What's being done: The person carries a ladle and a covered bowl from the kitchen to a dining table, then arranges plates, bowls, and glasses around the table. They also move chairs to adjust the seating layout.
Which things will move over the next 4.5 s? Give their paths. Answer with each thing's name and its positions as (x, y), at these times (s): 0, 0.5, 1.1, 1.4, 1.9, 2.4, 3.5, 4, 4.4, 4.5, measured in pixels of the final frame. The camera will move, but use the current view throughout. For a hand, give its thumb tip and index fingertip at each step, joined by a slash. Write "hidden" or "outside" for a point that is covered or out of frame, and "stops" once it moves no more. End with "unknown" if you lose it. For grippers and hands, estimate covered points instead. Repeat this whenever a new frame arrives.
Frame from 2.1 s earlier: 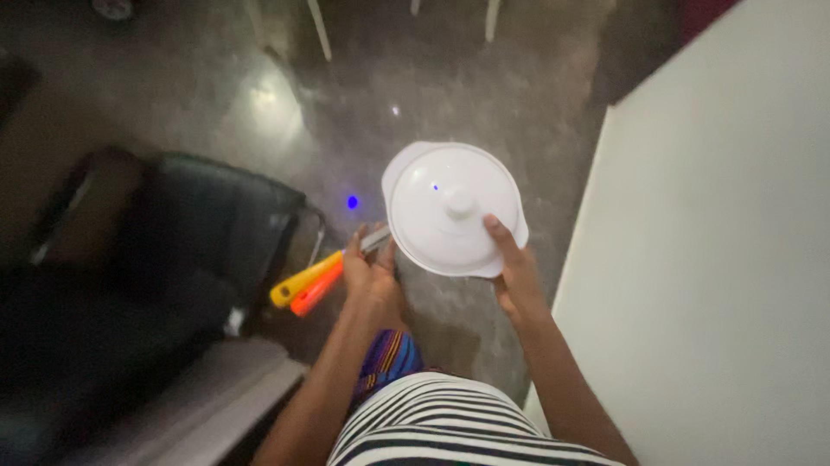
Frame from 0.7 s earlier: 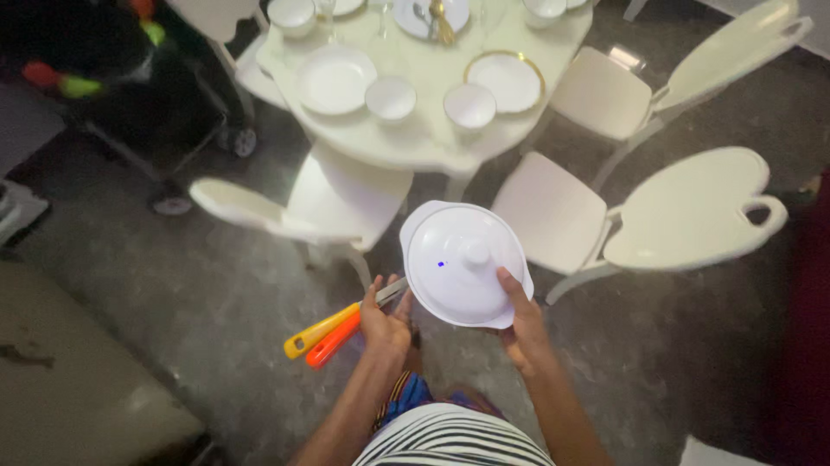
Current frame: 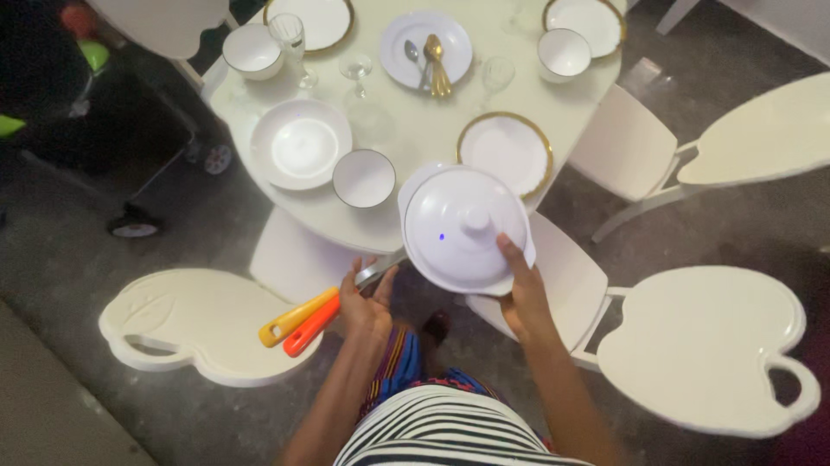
white covered bowl: (464, 230) (456, 93) (422, 108) (422, 110) (422, 112) (423, 124) (424, 92) stops
ladle and serving utensil with orange and yellow handles: (344, 295) (338, 185) (313, 123) (323, 119) (344, 104) (377, 47) (396, 25) (394, 36) stops
left hand: (349, 270)/(359, 259) (332, 186)/(337, 183) (305, 131)/(309, 138) (315, 129)/(321, 137) (337, 116)/(345, 122) (373, 56)/(381, 61) (392, 26)/(391, 38) (379, 44)/(389, 56) stops
right hand: (506, 243)/(502, 231) (485, 87)/(479, 104) (440, 94)/(443, 108) (440, 99)/(443, 112) (441, 104)/(442, 119) (458, 129)/(451, 136) (451, 18)/(454, 14) (443, 33)/(447, 34) stops

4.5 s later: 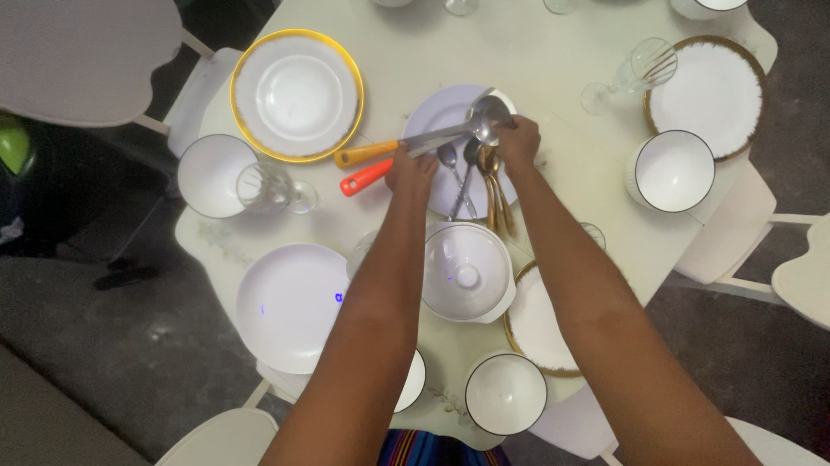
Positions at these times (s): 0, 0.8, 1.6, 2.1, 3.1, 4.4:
left hand: (400, 141)/(411, 149) (432, 161)/(423, 160) (462, 181)/(456, 180) (432, 218)/(432, 216) (476, 326)/(466, 276) outside
right hand: (493, 126)/(499, 128) (494, 140)/(523, 130) (491, 184)/(488, 179) (463, 305)/(501, 259) (525, 344)/(553, 305) outside

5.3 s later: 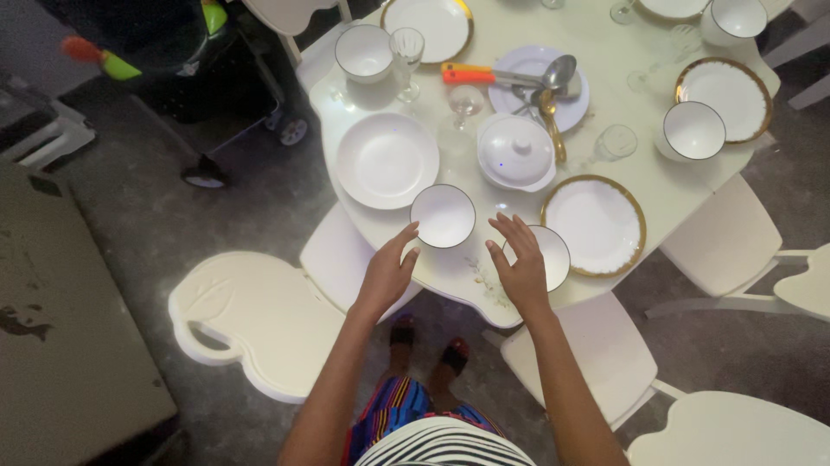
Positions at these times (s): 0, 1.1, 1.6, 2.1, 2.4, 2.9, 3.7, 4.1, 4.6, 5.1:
left hand: (418, 249)/(416, 223) (439, 241)/(445, 216) (468, 241)/(477, 215) (465, 225)/(473, 200) (489, 208)/(495, 184) (551, 184)/(553, 162) (566, 162)/(565, 142) (554, 157)/(554, 138) (565, 156)/(566, 139) (540, 172)/(542, 154)
right hand: (488, 245)/(491, 223) (509, 252)/(517, 233) (529, 262)/(540, 244) (531, 238)/(542, 219) (552, 214)/(561, 195) (603, 190)/(608, 172) (597, 151)/(594, 134) (593, 150)/(589, 130) (606, 155)/(604, 140) (589, 172)/(586, 158)

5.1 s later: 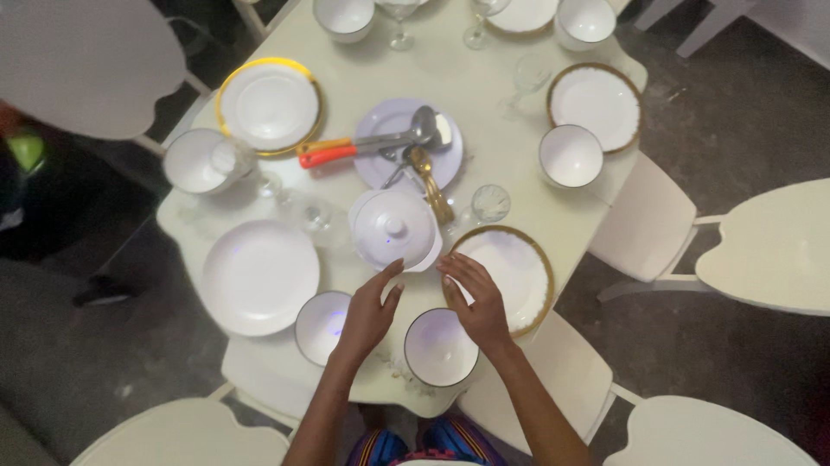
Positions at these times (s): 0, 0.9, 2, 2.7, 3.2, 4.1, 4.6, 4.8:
left hand: (401, 285)/(401, 261) (299, 374)/(299, 344) (292, 422)/(300, 393) (332, 403)/(340, 375) (426, 346)/(422, 302) (504, 240)/(489, 180) (489, 244)/(471, 189) (442, 268)/(425, 217)
right hand: (447, 282)/(440, 266) (356, 368)/(344, 352) (366, 431)/(360, 415) (411, 417)/(407, 399) (465, 352)/(468, 331) (533, 231)/(537, 211) (526, 233)/(525, 214) (496, 256)/(494, 237)

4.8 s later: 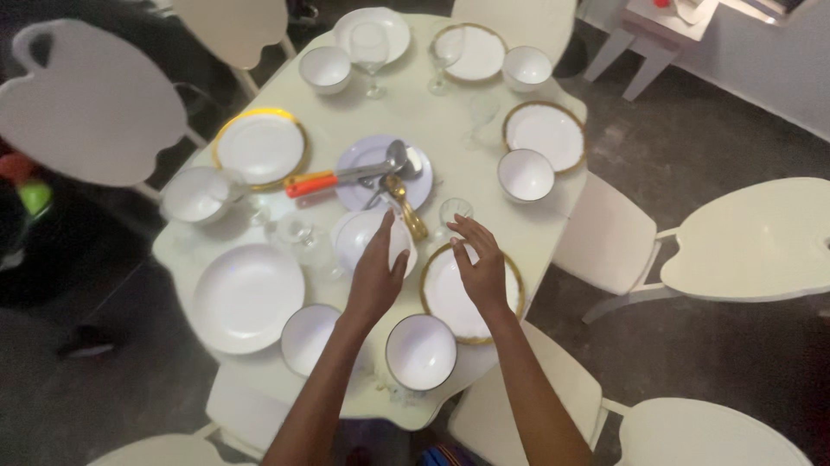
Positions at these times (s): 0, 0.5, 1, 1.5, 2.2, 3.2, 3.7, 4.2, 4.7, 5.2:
white chair with apple-shaped back: (603, 427) (603, 427) (603, 427) (603, 427) (603, 427) (601, 436) (577, 423) (572, 427) stops
left hand: (406, 255)/(387, 209) (241, 417)/(226, 383) outside outside outside outside outside outside outside outside
right hand: (453, 242)/(450, 226) (434, 362)/(430, 346) outside/(419, 465) outside outside outside outside outside outside outside

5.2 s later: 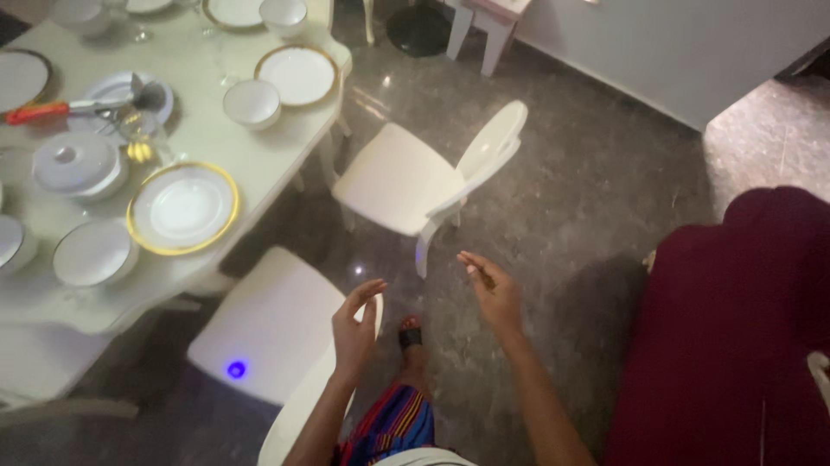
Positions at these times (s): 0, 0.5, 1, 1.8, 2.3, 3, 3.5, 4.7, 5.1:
white chair with apple-shaped back: (437, 184) (437, 184) (437, 190) (420, 197) (411, 199) (422, 183) stops
left hand: (372, 298)/(378, 283) (407, 197)/(403, 182) (434, 176)/(420, 168) (425, 201)/(430, 210) (410, 210)/(390, 217) (398, 213)/(362, 211) (362, 413)/(319, 444) outside outside
right hand: (471, 268)/(465, 254) (475, 131)/(466, 123) (495, 106)/(494, 90) (497, 117)/(492, 108) (480, 111)/(484, 102) (391, 175)/(369, 158) (351, 393)/(321, 401) outside outside

